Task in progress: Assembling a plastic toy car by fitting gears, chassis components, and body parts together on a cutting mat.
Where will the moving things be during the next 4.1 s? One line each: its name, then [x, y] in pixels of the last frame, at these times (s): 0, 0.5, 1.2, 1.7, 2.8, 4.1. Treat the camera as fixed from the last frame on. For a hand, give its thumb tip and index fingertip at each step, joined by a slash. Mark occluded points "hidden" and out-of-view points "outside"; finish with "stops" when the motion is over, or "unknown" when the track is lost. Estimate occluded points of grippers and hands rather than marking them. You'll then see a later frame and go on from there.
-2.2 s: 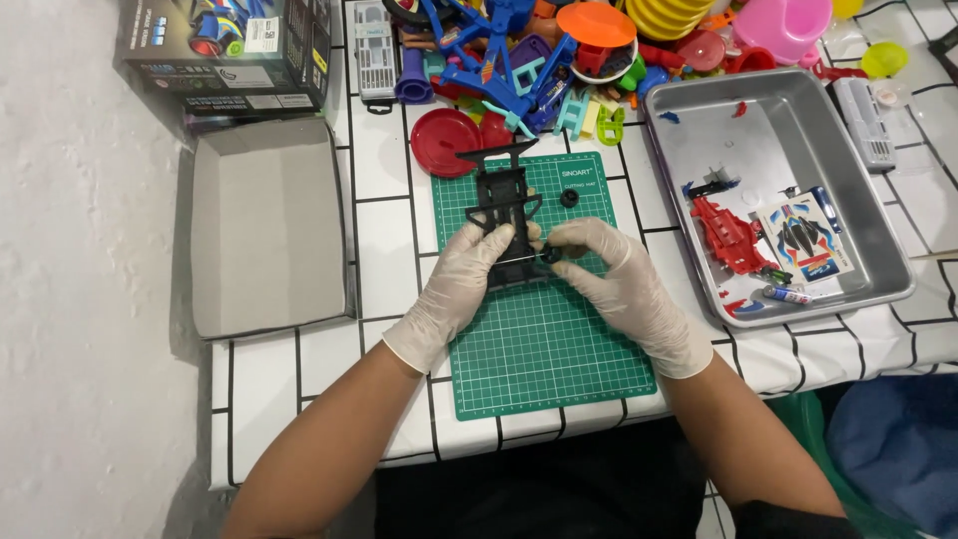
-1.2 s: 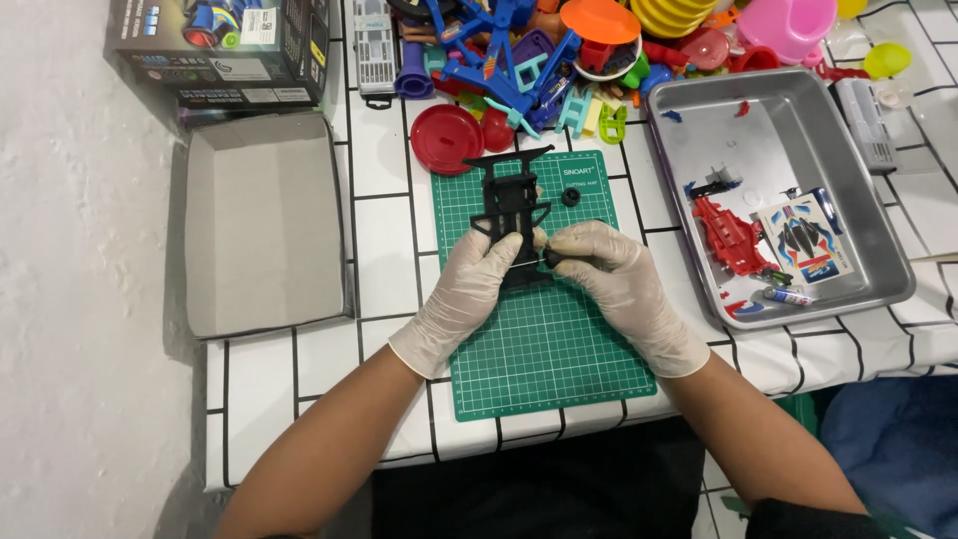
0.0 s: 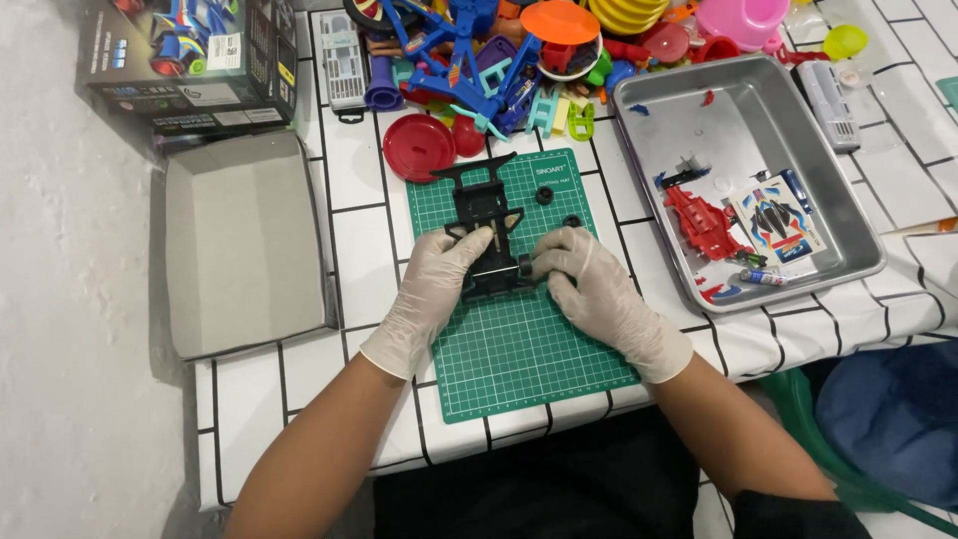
black toy car chassis: [485, 228] [491, 241] [497, 260] [504, 268] stops
red toy car body shell: [702, 223] [702, 223] [702, 223] [698, 238] [752, 210] [691, 226]
left hand: [491, 234]/[491, 242] [501, 239]/[487, 224] [497, 253]/[458, 221] [484, 240]/[464, 215] [480, 236]/[465, 211] [478, 235]/[464, 212]
right hand: [553, 270]/[530, 273] [593, 252]/[595, 243] [710, 274]/[725, 219] [712, 252]/[710, 240] [770, 207]/[775, 206] [730, 227]/[725, 217]

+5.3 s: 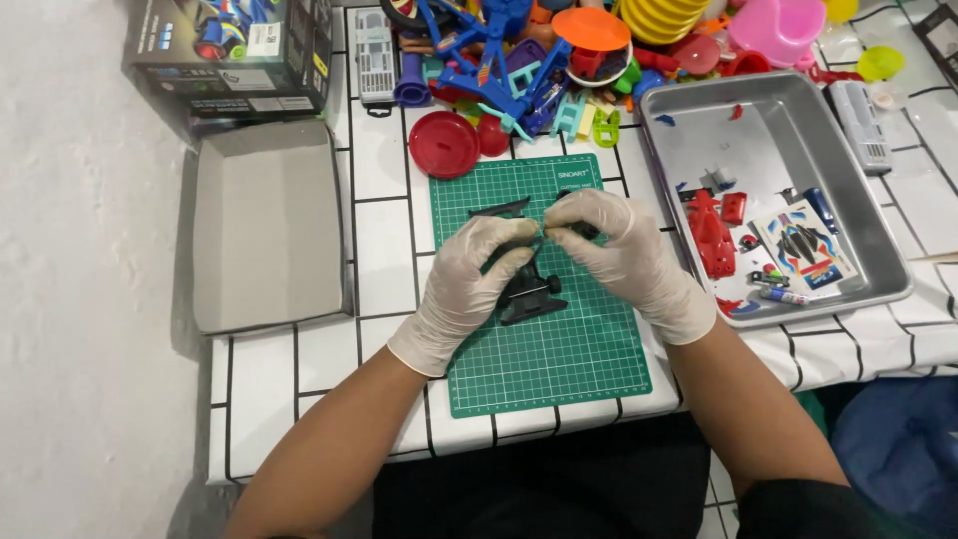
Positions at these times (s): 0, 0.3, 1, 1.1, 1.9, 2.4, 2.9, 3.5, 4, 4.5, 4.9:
black toy car chassis: [519, 266] [519, 266] [523, 293] [526, 292] [526, 277] stops
small metal contact clip: [540, 235] [531, 232] hidden hidden hidden [536, 250] [530, 251] [523, 274] [518, 290] stops
left hand: [540, 252]/[538, 227] [525, 232]/[526, 206] [504, 268]/[505, 246] [508, 278]/[502, 270] [518, 246]/[515, 232] [538, 257]/[543, 245] [531, 248]/[535, 242] [504, 291]/[528, 236] stops
right hand: [542, 232]/[542, 222] [534, 230]/[534, 224] [555, 286]/[545, 284] [566, 287]/[554, 277] [540, 251]/[536, 245] [533, 252]/[536, 242] [529, 258]/[532, 247] [536, 287]/[537, 280] [529, 299]/[534, 294] [521, 290]/[528, 287] [530, 291]/[529, 277]

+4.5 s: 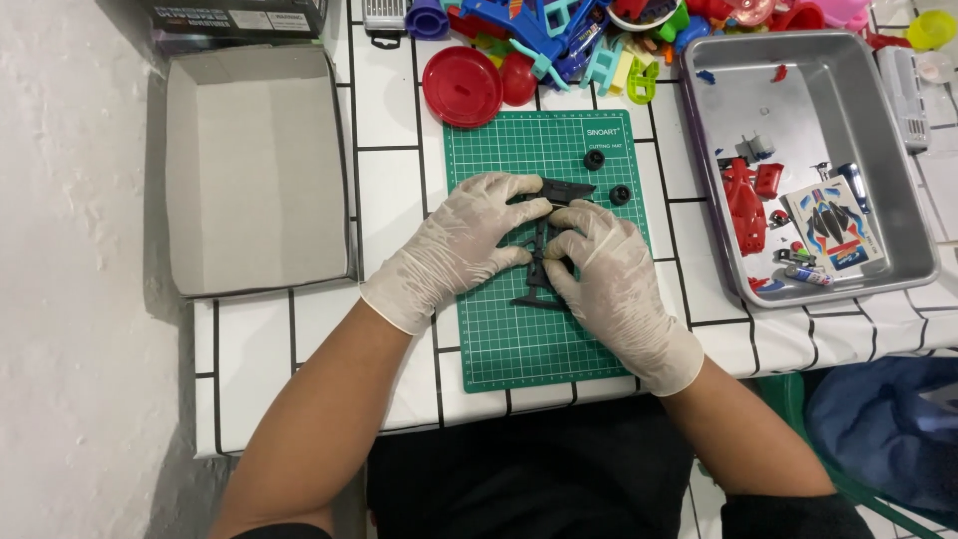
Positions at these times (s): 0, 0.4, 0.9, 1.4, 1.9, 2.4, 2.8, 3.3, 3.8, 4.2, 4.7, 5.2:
colorful sticker sheet: [832, 223] [832, 223] [832, 223] [832, 223] [832, 223] [832, 223] [832, 223] [832, 223] [832, 223] [821, 222] [918, 177] [801, 161]
left hand: [527, 255]/[552, 201] [527, 256]/[552, 200] [524, 257]/[552, 200] [526, 258]/[553, 202] [525, 256]/[547, 201] [526, 255]/[546, 202] [527, 253]/[545, 202] [527, 254]/[547, 196] [523, 182]/[532, 144] [522, 172]/[533, 144] [522, 174]/[535, 147] [524, 175]/[538, 150]
right hand: [544, 260]/[553, 257] [555, 261]/[555, 246] [549, 265]/[554, 252] [550, 262]/[550, 251] [559, 284]/[552, 269] [556, 290]/[547, 263] [544, 294]/[549, 260] [719, 239]/[709, 236] [818, 241]/[801, 239] [846, 228]/[870, 206] [931, 186]/[949, 187] [889, 226]/[862, 224]

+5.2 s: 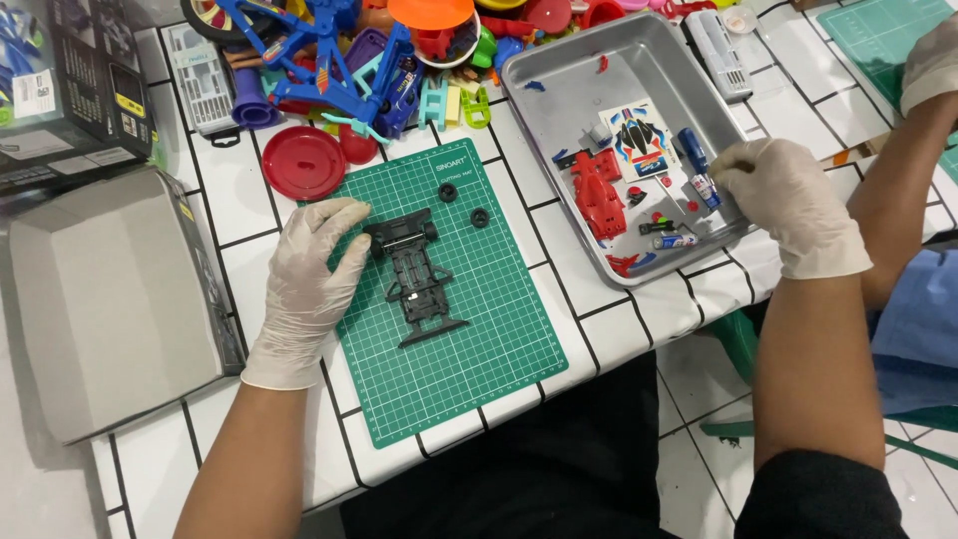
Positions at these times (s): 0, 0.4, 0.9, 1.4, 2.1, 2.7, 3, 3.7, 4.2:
L-shaped metal contact strip: hidden hidden hidden hidden [621, 203] [486, 252] [407, 281] [424, 287] [424, 285]
left hand: [362, 233]/[365, 208] [364, 233]/[366, 209] [363, 234]/[365, 211] [365, 237]/[368, 213] [391, 257]/[378, 218] [416, 263]/[411, 245] [415, 256]/[409, 240] [388, 258]/[383, 205] [402, 265]/[398, 208]
right hand: [726, 177]/[707, 181] [687, 225]/[693, 241] [679, 230]/[688, 244] [691, 209]/[714, 231] [635, 197]/[624, 195] [423, 255]/[414, 256] [414, 285]/[405, 262] [433, 292]/[430, 287] [430, 289]/[424, 282]

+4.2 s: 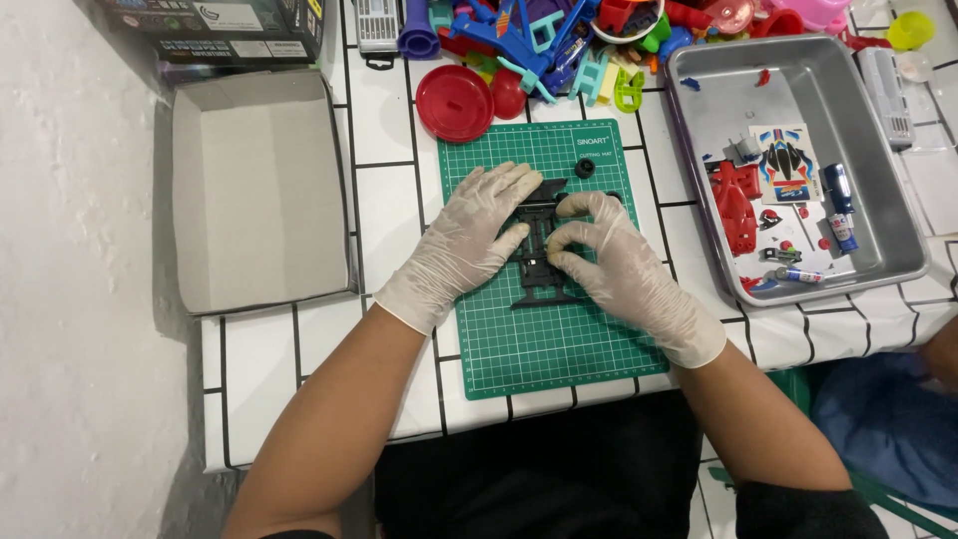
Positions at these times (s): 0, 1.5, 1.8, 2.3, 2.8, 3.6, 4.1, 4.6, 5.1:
left hand: [530, 229]/[543, 173] [531, 230]/[543, 172] [532, 231]/[544, 170] [532, 232]/[544, 171] [533, 230]/[545, 171] [531, 194]/[525, 149] [527, 194]/[525, 151] [529, 193]/[525, 152] [540, 194]/[534, 146]
right hand: [552, 260]/[550, 251] [555, 263]/[556, 261] [555, 258]/[561, 260] [559, 255]/[556, 251] [589, 232]/[578, 224] [842, 231]/[828, 231] [802, 237]/[794, 239] [786, 257]/[779, 261] [781, 231]/[784, 214]

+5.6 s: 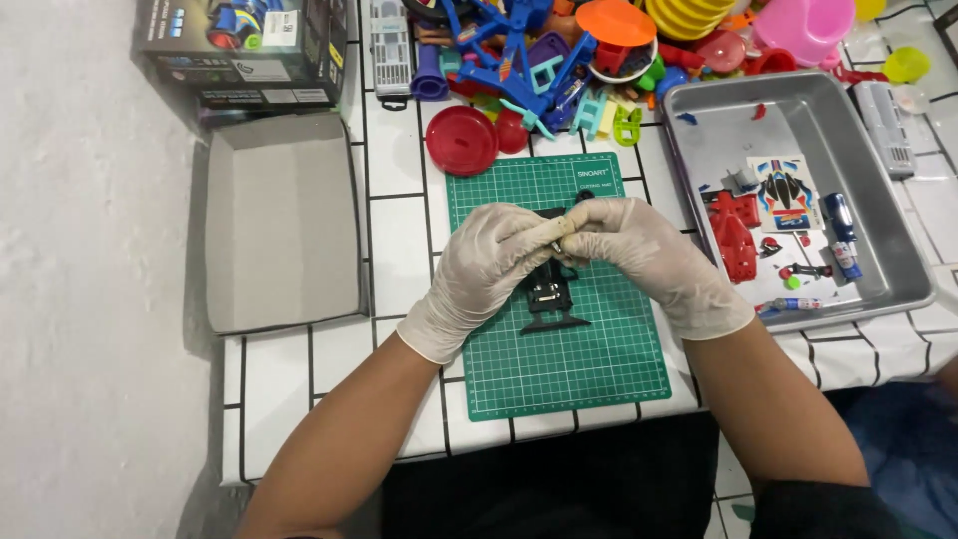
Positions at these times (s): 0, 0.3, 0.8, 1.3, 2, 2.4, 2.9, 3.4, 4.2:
left hand: [553, 248]/[562, 225] [540, 236]/[548, 224] [531, 208]/[530, 189] [545, 219]/[549, 215] [539, 219]/[547, 213] [527, 220]/[529, 183] [518, 232]/[532, 209] [530, 236]/[532, 220] [532, 234]/[533, 224]
right hand: [556, 247]/[556, 238] [547, 230]/[545, 227] [537, 234]/[539, 228] [536, 233]/[536, 230] [546, 223]/[552, 216] [553, 230]/[556, 224] [550, 240]/[550, 235] [548, 244]/[552, 241] [552, 237]/[551, 228]

